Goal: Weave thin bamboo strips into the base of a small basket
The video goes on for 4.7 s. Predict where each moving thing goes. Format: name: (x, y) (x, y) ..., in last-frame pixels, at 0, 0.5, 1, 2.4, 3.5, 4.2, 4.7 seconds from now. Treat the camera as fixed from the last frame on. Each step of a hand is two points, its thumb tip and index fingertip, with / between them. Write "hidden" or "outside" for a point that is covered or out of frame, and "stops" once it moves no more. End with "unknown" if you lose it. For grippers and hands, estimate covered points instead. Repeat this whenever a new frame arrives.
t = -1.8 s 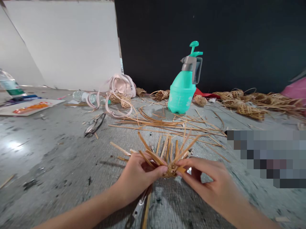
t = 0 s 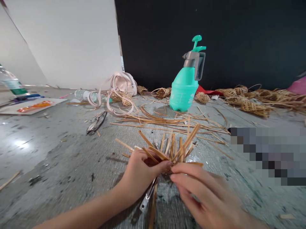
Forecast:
woven bamboo basket base: (172, 164) (174, 165) (174, 166) (175, 165) (176, 166) (172, 168) (176, 171)
long metal clip: (148, 196) (150, 200) (154, 199) (165, 195) hidden (163, 196) (163, 196)
long metal clip: hidden hidden (156, 147) (160, 152) (162, 153) (157, 150) (153, 147)
left hand: (171, 163)/(172, 166) (175, 171)/(173, 170) (174, 170)/(171, 171) (170, 187)/(177, 191) (194, 225)/outside (167, 152)/(162, 159) (179, 161)/(173, 168)
right hand: (187, 181)/(173, 175) (188, 178)/(170, 164) (181, 173)/(175, 171) (180, 169)/(180, 175) (182, 168)/(179, 175) (181, 172)/(173, 178) (180, 177)/(168, 172)

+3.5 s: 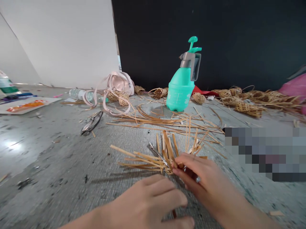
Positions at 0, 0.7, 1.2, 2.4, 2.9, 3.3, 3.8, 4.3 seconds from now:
woven bamboo basket base: (171, 167) (167, 169) (170, 172) (168, 166) (170, 167) (176, 170) (177, 169) (178, 168)
long metal clip: hidden (157, 197) (157, 197) hidden (77, 154) stops
long metal clip: (157, 154) (152, 150) (149, 147) (156, 153) (156, 153) hidden hidden hidden
left hand: (187, 226)/outside (162, 152)/(157, 159) (174, 162)/(168, 169) unknown
right hand: (176, 168)/(174, 175) (175, 173)/(168, 178) (175, 177)/(163, 172) (171, 172)/(169, 179) (173, 175)/(169, 182) (186, 185)/(183, 198) (188, 189)/(188, 200) (192, 185)/(187, 198)

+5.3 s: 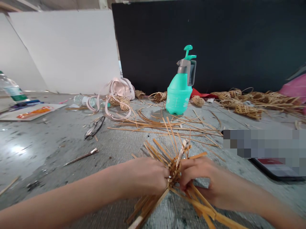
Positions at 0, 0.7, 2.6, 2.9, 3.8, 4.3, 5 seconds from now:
woven bamboo basket base: (174, 174) (174, 172) (170, 169) (171, 170) (172, 169) (171, 170) (171, 172)
long metal clip: (169, 179) (169, 176) hidden (163, 171) (160, 171) (153, 170) (150, 178)
right hand: (190, 187)/(184, 200) (191, 188)/(184, 198) (180, 179)/(176, 187) (185, 181)/(182, 191) (189, 182)/(185, 194) (189, 184)/(184, 193) (184, 185)/(184, 193)

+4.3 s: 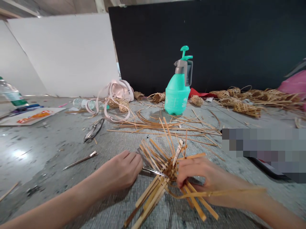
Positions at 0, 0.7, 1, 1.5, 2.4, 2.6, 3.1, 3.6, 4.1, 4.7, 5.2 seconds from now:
woven bamboo basket base: (170, 172) (170, 174) (170, 173) (170, 173) (170, 174) (171, 175) (174, 174) (172, 170) (175, 163) stops
long metal clip: (153, 172) (149, 180) (151, 179) (155, 182) (163, 184) (165, 184) hidden hidden hidden (144, 156) (143, 155)
left hand: (136, 165)/(136, 169) (130, 181)/(127, 185) (133, 184)/(130, 188) (145, 177)/(153, 181) (158, 184)/(158, 185) (159, 188)/(157, 188) unknown
right hand: (188, 185)/(183, 194) (183, 186)/(183, 194) (183, 187)/(184, 195) (184, 188)/(182, 196) (183, 186)/(182, 199) (182, 185)/(187, 196) (185, 188)/(183, 198) (181, 179)/(180, 187) (178, 169)/(180, 175) (182, 172)/(183, 170) (179, 173)/(179, 176)

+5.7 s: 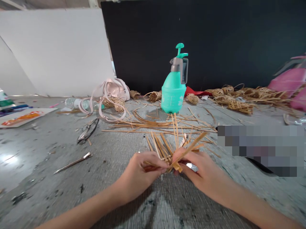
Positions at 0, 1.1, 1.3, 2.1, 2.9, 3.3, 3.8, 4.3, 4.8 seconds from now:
woven bamboo basket base: (170, 162) (166, 159) (168, 159) (169, 160) (167, 159) (169, 157) (170, 153) (169, 149) (171, 150)
left hand: (167, 170)/(173, 174) (162, 164)/(164, 164) (163, 168)/(170, 171) (167, 166)/(171, 166) (167, 164)/(164, 166) (169, 164)/(172, 164) (171, 157)/(174, 161) (167, 147)/(170, 153) (166, 145)/(168, 150)
right hand: (177, 163)/(174, 170) (174, 162)/(173, 161) (173, 160)/(173, 161) (174, 163)/(173, 170) (173, 160)/(169, 162) (172, 160)/(169, 162) (177, 153)/(172, 150) (178, 154)/(181, 147) (167, 162)/(179, 144)

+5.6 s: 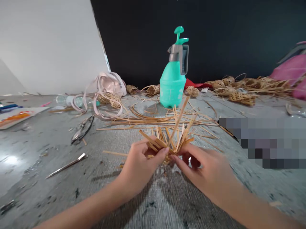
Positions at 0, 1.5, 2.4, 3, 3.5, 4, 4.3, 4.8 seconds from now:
woven bamboo basket base: (171, 151) (165, 155) (166, 154) (170, 165) (167, 163) (164, 163) (165, 162) (167, 158)
left hand: (168, 149)/(170, 156) (167, 152)/(170, 157) (167, 148)/(167, 157) (174, 161)/(179, 167) (169, 158)/(169, 169) (169, 160)/(164, 169) (169, 158)/(164, 168) (169, 157)/(167, 167)
right hand: (174, 156)/(180, 160) (180, 166)/(164, 164) (183, 166)/(164, 165) (187, 162)/(176, 165) (185, 166)/(169, 163) (177, 167)/(169, 169) (178, 169)/(168, 167) (165, 183)/(156, 174)

